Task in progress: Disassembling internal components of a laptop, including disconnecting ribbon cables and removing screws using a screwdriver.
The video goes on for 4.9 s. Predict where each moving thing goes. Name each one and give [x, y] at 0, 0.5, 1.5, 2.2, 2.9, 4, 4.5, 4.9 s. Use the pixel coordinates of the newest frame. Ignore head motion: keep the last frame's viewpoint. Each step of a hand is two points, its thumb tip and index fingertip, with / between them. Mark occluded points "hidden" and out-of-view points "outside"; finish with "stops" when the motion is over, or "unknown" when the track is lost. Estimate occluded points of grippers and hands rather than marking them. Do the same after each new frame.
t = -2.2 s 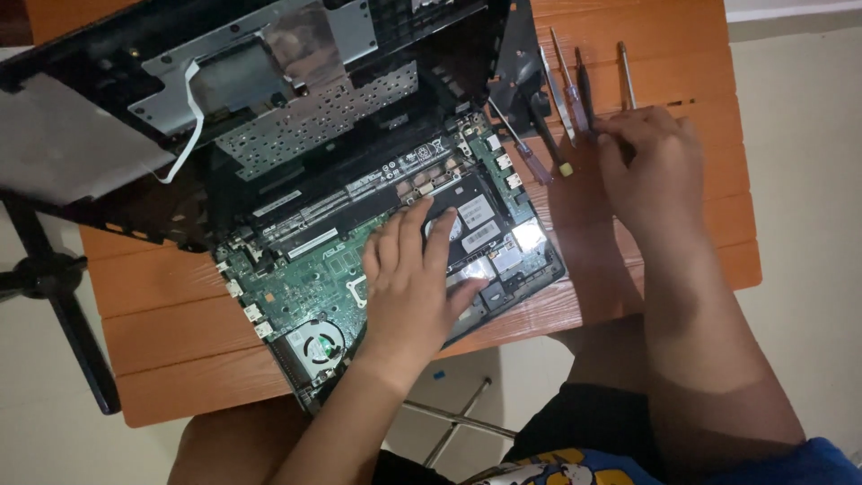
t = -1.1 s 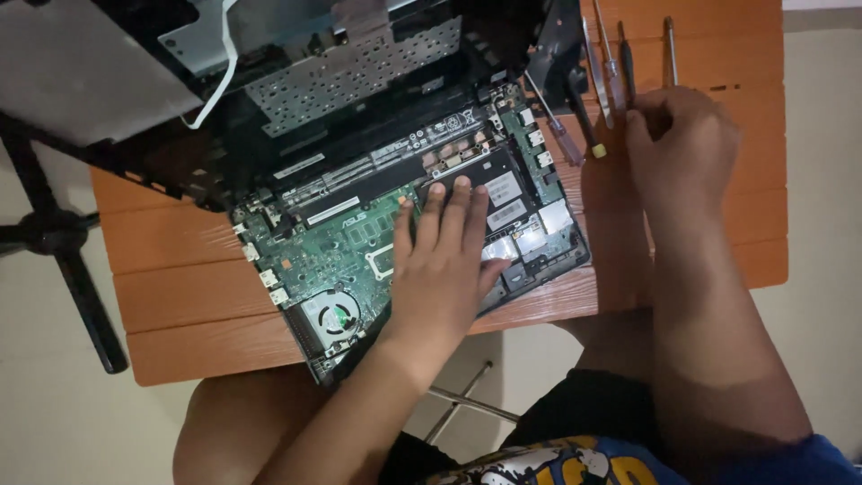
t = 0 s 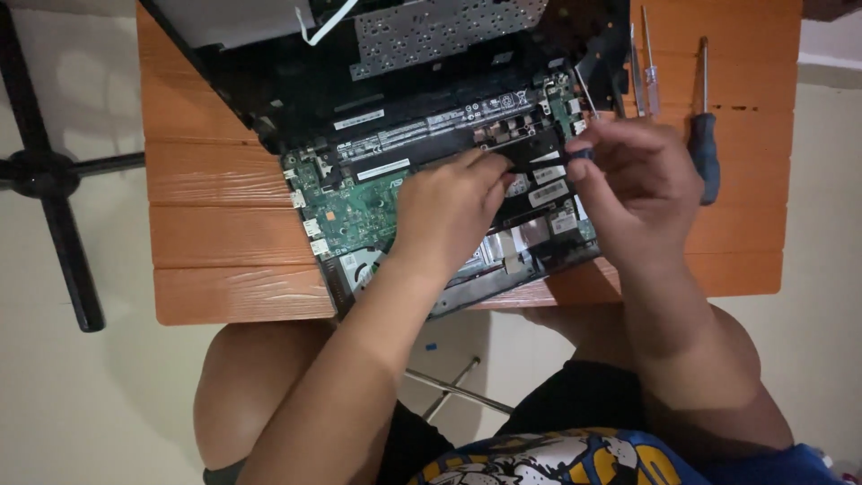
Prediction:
black precision screwdriver with blue cap: [545, 162] [535, 134] [534, 118] [510, 126] [516, 117] [509, 124] [515, 127] [507, 122]
left hand: [507, 176]/[504, 174] [490, 180]/[496, 149] [473, 166]/[472, 123] [547, 129]/[559, 107] [551, 124]/[551, 98] [549, 123]/[547, 108] [548, 125]/[548, 117] [545, 121]/[541, 110]
right hand: [574, 160]/[598, 131] [530, 137]/[532, 121] [522, 123]/[513, 111] [516, 142]/[510, 143] [514, 137]/[498, 121] [506, 138]/[512, 122] [511, 128]/[518, 124] [508, 137]/[504, 119]

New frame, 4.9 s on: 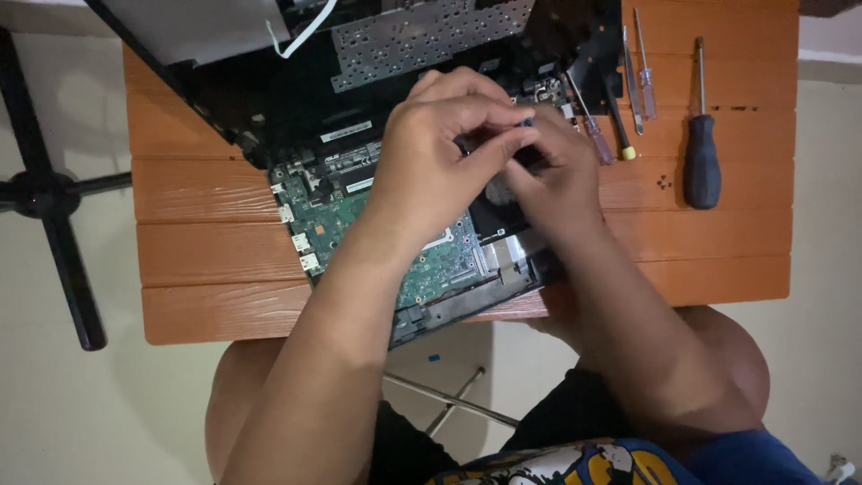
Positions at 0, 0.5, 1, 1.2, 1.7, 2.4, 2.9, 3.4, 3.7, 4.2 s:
left hand: [533, 131]/[529, 120] [528, 128]/[528, 117] [527, 128]/[529, 115] [526, 130]/[530, 113] [525, 127]/[527, 106] [529, 132]/[530, 114] [501, 148]/[522, 134] [516, 153]/[501, 152] [508, 143]/[497, 157] [507, 148]/[496, 150]
right hand: [500, 147]/[494, 129] [496, 137]/[504, 133] [495, 148]/[489, 121] [499, 141]/[498, 136] [503, 141]/[486, 123] [545, 138]/[547, 71] [512, 135]/[516, 98] [495, 146]/[503, 130] [503, 133]/[509, 120] [502, 136]/[512, 123]

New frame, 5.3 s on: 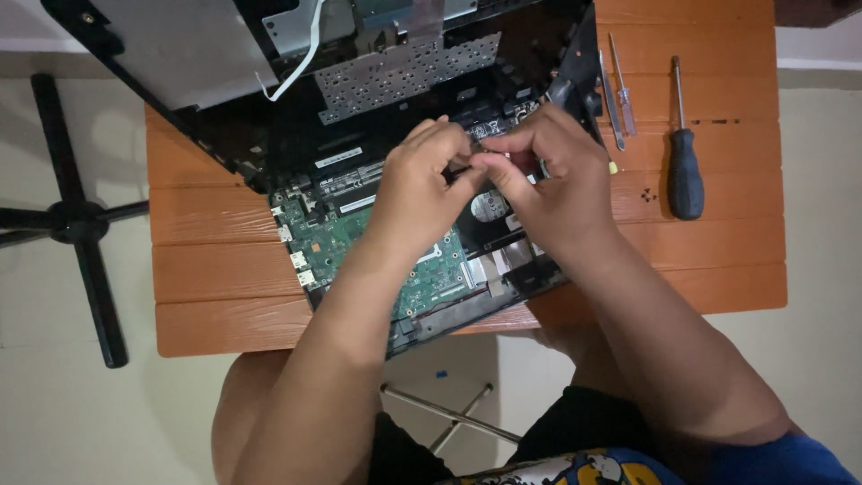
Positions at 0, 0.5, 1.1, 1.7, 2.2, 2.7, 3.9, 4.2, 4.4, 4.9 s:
left hand: [488, 164]/[465, 170] [478, 164]/[486, 150] [474, 168]/[485, 166] [478, 164]/[490, 147] [479, 166]/[489, 152] [483, 166]/[484, 163] [481, 168]/[491, 150] [485, 166]/[484, 158] [472, 172]/[488, 157] [486, 168]/[473, 163]
right hand: [474, 158]/[485, 149] [479, 150]/[497, 147] [481, 161]/[491, 151] [485, 156]/[496, 156] [481, 161]/[494, 157] [477, 161]/[489, 159] [487, 152]/[503, 156] [487, 151]/[503, 155] [488, 155]/[496, 141] [492, 151]/[503, 138]

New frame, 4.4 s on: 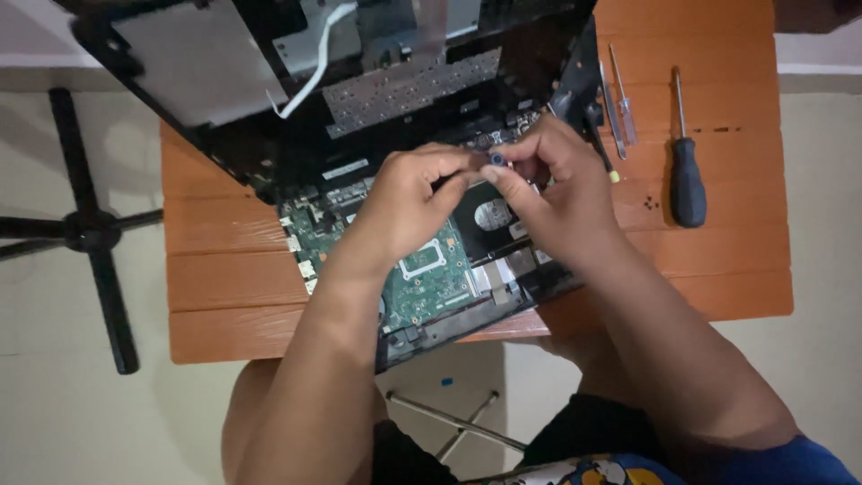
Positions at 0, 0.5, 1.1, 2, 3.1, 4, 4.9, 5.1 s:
black precision screwdriver with blue cap: [485, 166] [486, 163] [482, 168] [473, 174] [483, 165] [483, 164] [555, 123] [550, 125]
left hand: [476, 182]/[491, 168] [489, 178]/[477, 173] [485, 181]/[483, 168] [479, 183]/[484, 179] [476, 173]/[485, 162] [470, 173]/[486, 158] [433, 197]/[460, 183] [431, 199]/[460, 188]
right hand: [491, 166]/[498, 153] [495, 163]/[505, 150] [491, 169]/[498, 153] [478, 176]/[480, 162] [489, 165]/[497, 152] [494, 160]/[500, 151] [593, 99]/[609, 98] [591, 104]/[608, 99]

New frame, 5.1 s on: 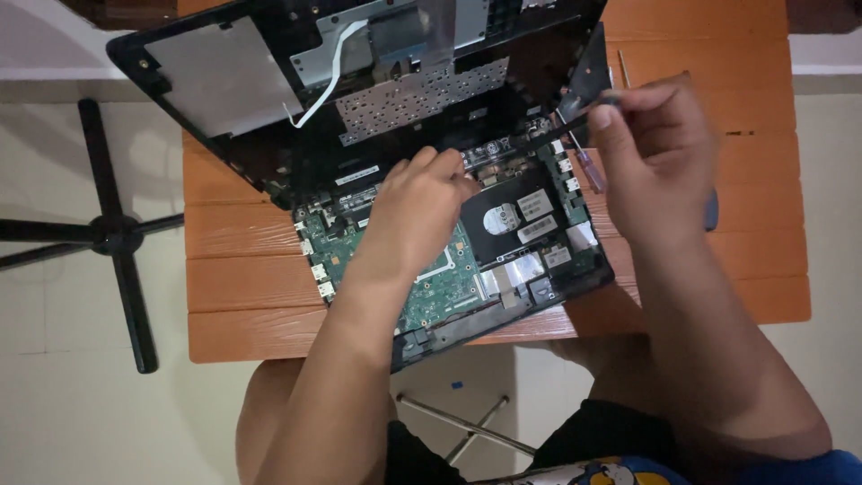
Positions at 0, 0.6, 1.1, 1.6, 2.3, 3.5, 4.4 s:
black precision screwdriver with blue cap: [559, 129] [496, 160] [495, 159] [494, 161] stops
left hand: [442, 203]/[471, 191] [453, 201]/[464, 188] [452, 198]/[465, 187] [449, 197]/[462, 185] [451, 197]/[463, 187] [492, 183]/[503, 176] [493, 181]/[496, 169]
right hand: [599, 109]/[616, 104] [526, 150]/[537, 142] [526, 152]/[534, 141] [526, 155]/[530, 142] [522, 157]/[530, 143] [505, 170]/[512, 158] [506, 166]/[516, 156]

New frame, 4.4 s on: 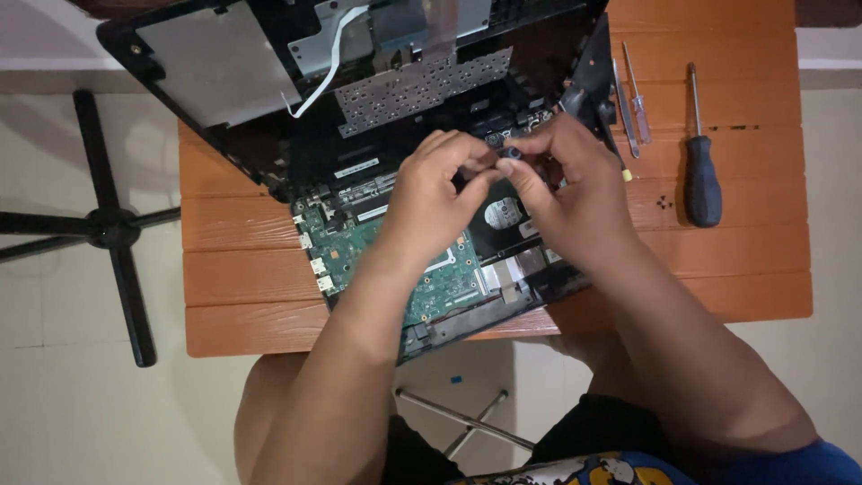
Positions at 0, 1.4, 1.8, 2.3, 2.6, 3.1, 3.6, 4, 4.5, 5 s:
black precision screwdriver with blue cap: [493, 162] [494, 163] [494, 159] [490, 164] [493, 163] [493, 161] [505, 159] [728, 66] [662, 89] [659, 91]
left hand: [494, 175]/[497, 163] [475, 189]/[484, 177] [485, 178]/[501, 167] [496, 179]/[486, 173] [488, 179]/[501, 169] [492, 179]/[498, 165] [493, 184]/[491, 168] [486, 206]/[489, 169] [476, 207]/[483, 176] [470, 216]/[479, 170]
right hand: [507, 160]/[518, 150] [516, 149]/[527, 140] [511, 157]/[521, 145] [503, 161]/[507, 145] [507, 158]/[512, 145] [508, 159]/[510, 146] [537, 146]/[549, 127] [739, 88]/[755, 89] [654, 127]/[667, 125] [638, 146]/[639, 148]

